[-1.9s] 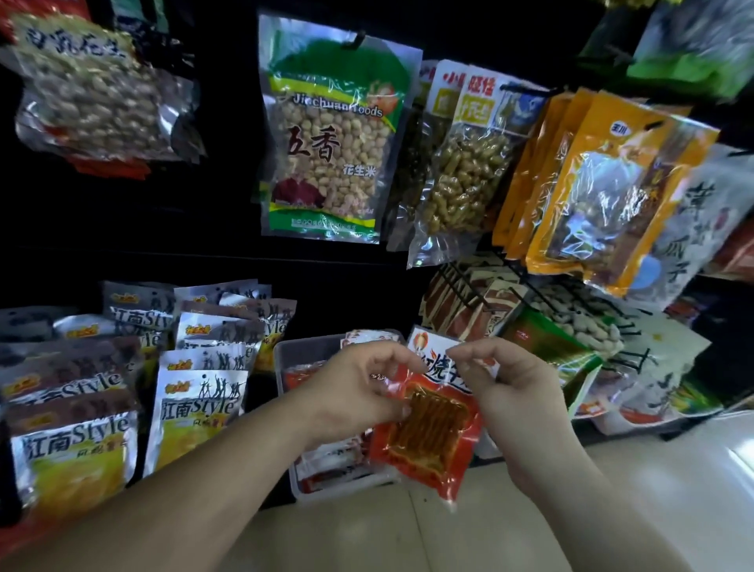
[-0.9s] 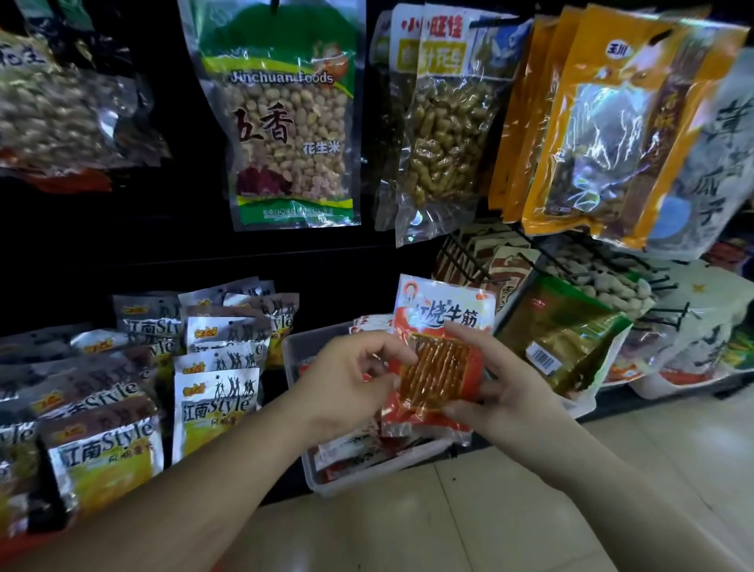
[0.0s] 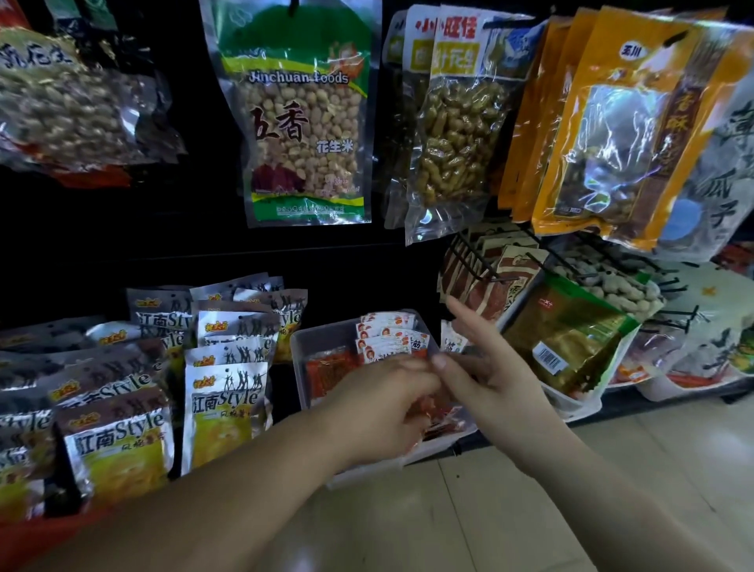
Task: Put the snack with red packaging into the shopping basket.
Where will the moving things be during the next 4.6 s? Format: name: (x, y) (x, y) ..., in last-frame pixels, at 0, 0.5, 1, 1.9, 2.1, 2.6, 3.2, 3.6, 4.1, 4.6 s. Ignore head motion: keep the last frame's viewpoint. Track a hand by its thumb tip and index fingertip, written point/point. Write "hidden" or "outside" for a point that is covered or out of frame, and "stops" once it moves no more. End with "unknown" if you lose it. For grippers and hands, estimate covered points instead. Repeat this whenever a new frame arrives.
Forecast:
red snack packet with white top: (445, 377) (442, 396) (405, 379) (391, 374) (390, 372) (384, 354) (410, 412) (421, 403) (427, 370) (420, 349)
left hand: (426, 415)/(441, 400) (414, 382)/(409, 373) (380, 370)/(397, 375) (350, 379)/(360, 356) (345, 380)/(354, 355) (364, 361)/(365, 350) (388, 393)/(404, 356) (389, 388)/(410, 334) (398, 405)/(416, 345) (395, 396)/(434, 354)
right hand: (437, 359)/(448, 301) (470, 363)/(451, 348) (424, 355)/(420, 358) (385, 363)/(391, 334) (391, 357)/(394, 343) (390, 344)/(401, 334) (434, 367)/(410, 366) (432, 365)/(428, 311) (441, 373)/(434, 318) (443, 361)/(438, 322)

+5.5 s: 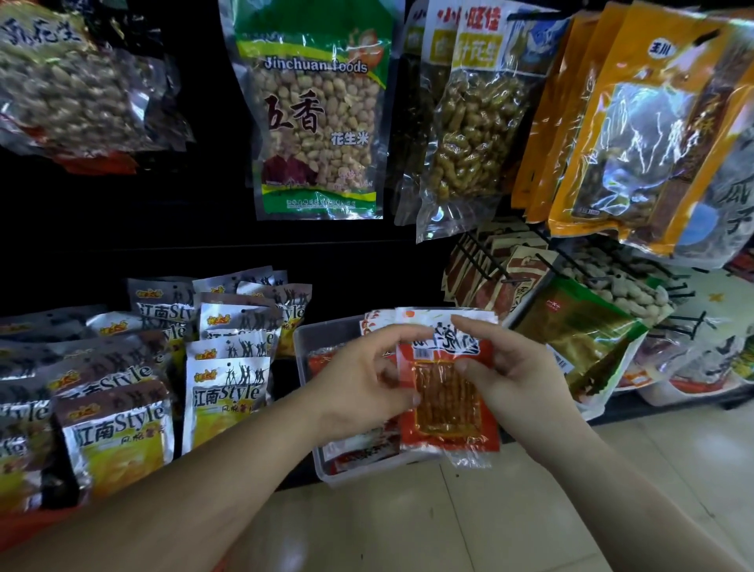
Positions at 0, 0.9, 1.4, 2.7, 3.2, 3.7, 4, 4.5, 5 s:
red snack packet with white top: (447, 389) (433, 356) (434, 369) (392, 367) (399, 352) (423, 403) (420, 407) (433, 367) (437, 342)
left hand: (418, 397)/(434, 333) (408, 374)/(419, 338) (414, 406)/(449, 356) (356, 373)/(364, 346) (374, 358)/(379, 345) (398, 373)/(418, 344) (406, 375)/(420, 342) (411, 384)/(427, 337) (404, 392)/(430, 342)
right hand: (459, 359)/(454, 317) (454, 408)/(428, 334) (449, 320)/(442, 317) (390, 355)/(394, 343) (398, 336)/(417, 310) (457, 375)/(451, 354) (441, 374)/(434, 333) (444, 397)/(457, 312) (446, 405)/(432, 328)

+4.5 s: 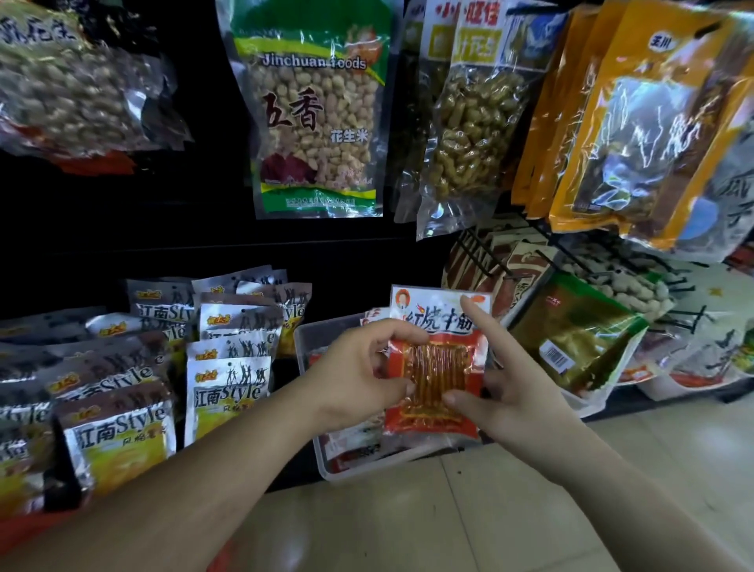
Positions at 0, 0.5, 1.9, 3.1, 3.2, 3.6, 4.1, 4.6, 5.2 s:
red snack packet with white top: (436, 366) (440, 341) (441, 396) (433, 397) (429, 396) (405, 361) (394, 377) (388, 371) (391, 349)
left hand: (414, 383)/(430, 335) (407, 391)/(433, 341) (421, 376)/(435, 335) (413, 382)/(416, 372) (413, 386)/(420, 370) (371, 379)/(390, 373) (363, 383)/(369, 345) (354, 372)/(359, 339) (371, 356)/(369, 325)
right hand: (448, 396)/(460, 310) (449, 403)/(435, 327) (460, 370)/(452, 325) (469, 366)/(458, 344) (462, 370)/(450, 349) (434, 345)/(422, 344) (403, 364)/(400, 360) (404, 361)/(401, 359) (402, 330)/(407, 332)

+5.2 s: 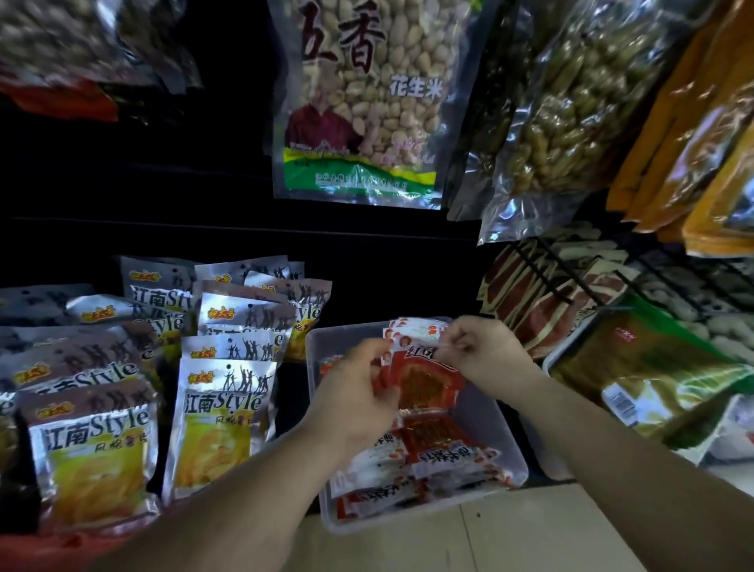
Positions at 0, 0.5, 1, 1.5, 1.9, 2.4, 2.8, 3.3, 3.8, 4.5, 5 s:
red snack packet with white top: (424, 377) (428, 514) (408, 539) (142, 564) outside outside hidden hidden hidden hidden hidden
red snack packet with white top: hidden hidden hidden hidden (396, 402) (396, 402) (414, 385) (420, 385) (454, 375) (492, 437) (505, 415)
left hand: (400, 385)/(401, 345) (407, 407)/(405, 381) (396, 406)/(410, 391) (165, 475)/(163, 456) outside (239, 480)/(251, 479) (388, 375)/(388, 362) (400, 362)/(398, 357) (430, 334)/(399, 323) (467, 430)/(494, 385) (478, 483)/(498, 470)
right hand: (438, 353)/(445, 356) (456, 439)/(445, 436) (443, 455)/(425, 447) (252, 428)/(234, 439) outside (309, 444)/(312, 463) (430, 397)/(425, 379) (448, 385)/(444, 365) (471, 347)/(474, 341) (509, 528)/(513, 400) (508, 398)/(521, 340)

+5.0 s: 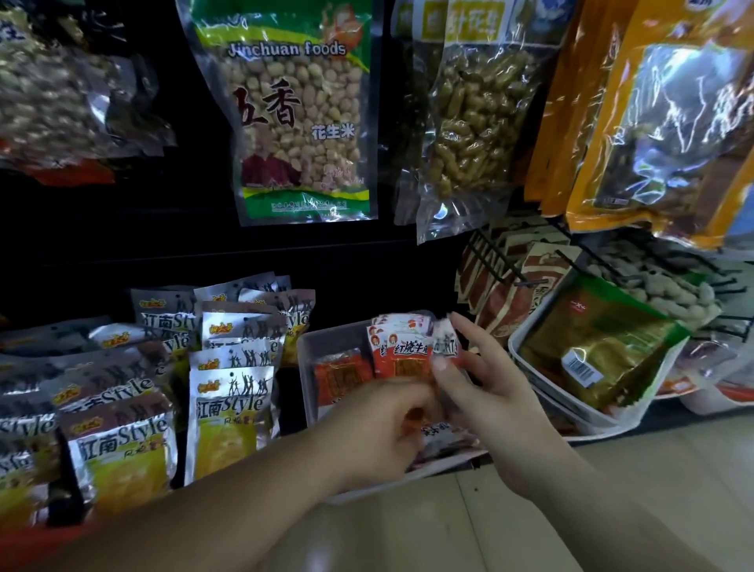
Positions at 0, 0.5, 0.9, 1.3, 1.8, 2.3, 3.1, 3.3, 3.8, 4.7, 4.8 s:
red snack packet with white top: (441, 377) (424, 397) (421, 376) (408, 360) (407, 364) (409, 344) (418, 346) (432, 343) (416, 373) (400, 365) (401, 364)
left hand: (427, 435)/(440, 422) (406, 384)/(402, 349) (449, 402)/(437, 352) (403, 361)/(402, 342) (391, 355)/(389, 349) (400, 325)/(390, 328) (408, 379)/(418, 348) (405, 395)/(420, 387) (402, 362)/(400, 332) (377, 350)/(365, 336) (376, 349)/(365, 335)
right hand: (440, 363)/(447, 316) (446, 364)/(457, 310) (443, 360)/(439, 312) (414, 335)/(418, 326) (429, 381)/(418, 367) (428, 341)/(436, 318) (431, 350)/(437, 329) (420, 334)/(421, 324) (430, 350)/(425, 321) (417, 420)/(419, 403) (415, 419)/(416, 394)

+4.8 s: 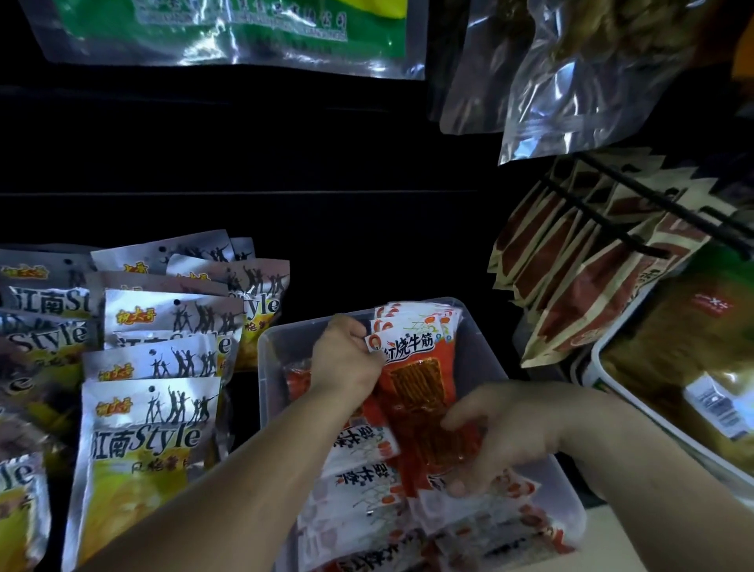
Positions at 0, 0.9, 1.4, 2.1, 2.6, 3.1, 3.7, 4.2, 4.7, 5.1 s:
red snack packet with white top: (416, 377) (448, 385) (443, 344) (460, 386) (437, 381) (417, 373) (449, 382) (461, 352) (448, 405) (437, 358)
left hand: (380, 353)/(364, 333) (411, 366)/(393, 356) (420, 391)/(435, 387) (471, 400)/(456, 347) (412, 388)/(428, 366) (391, 351)/(388, 353) (425, 367)/(432, 332) (425, 418)/(448, 409) (421, 390)/(418, 330) (442, 385)/(445, 352)
right hand: (450, 486)/(441, 429) (465, 336)/(495, 312) (470, 343)/(470, 318) (496, 356)/(483, 329) (456, 351)/(458, 351) (443, 422)/(430, 385) (462, 351)/(464, 334) (475, 326)/(473, 300) (471, 355)/(458, 326) (472, 335)/(466, 283)

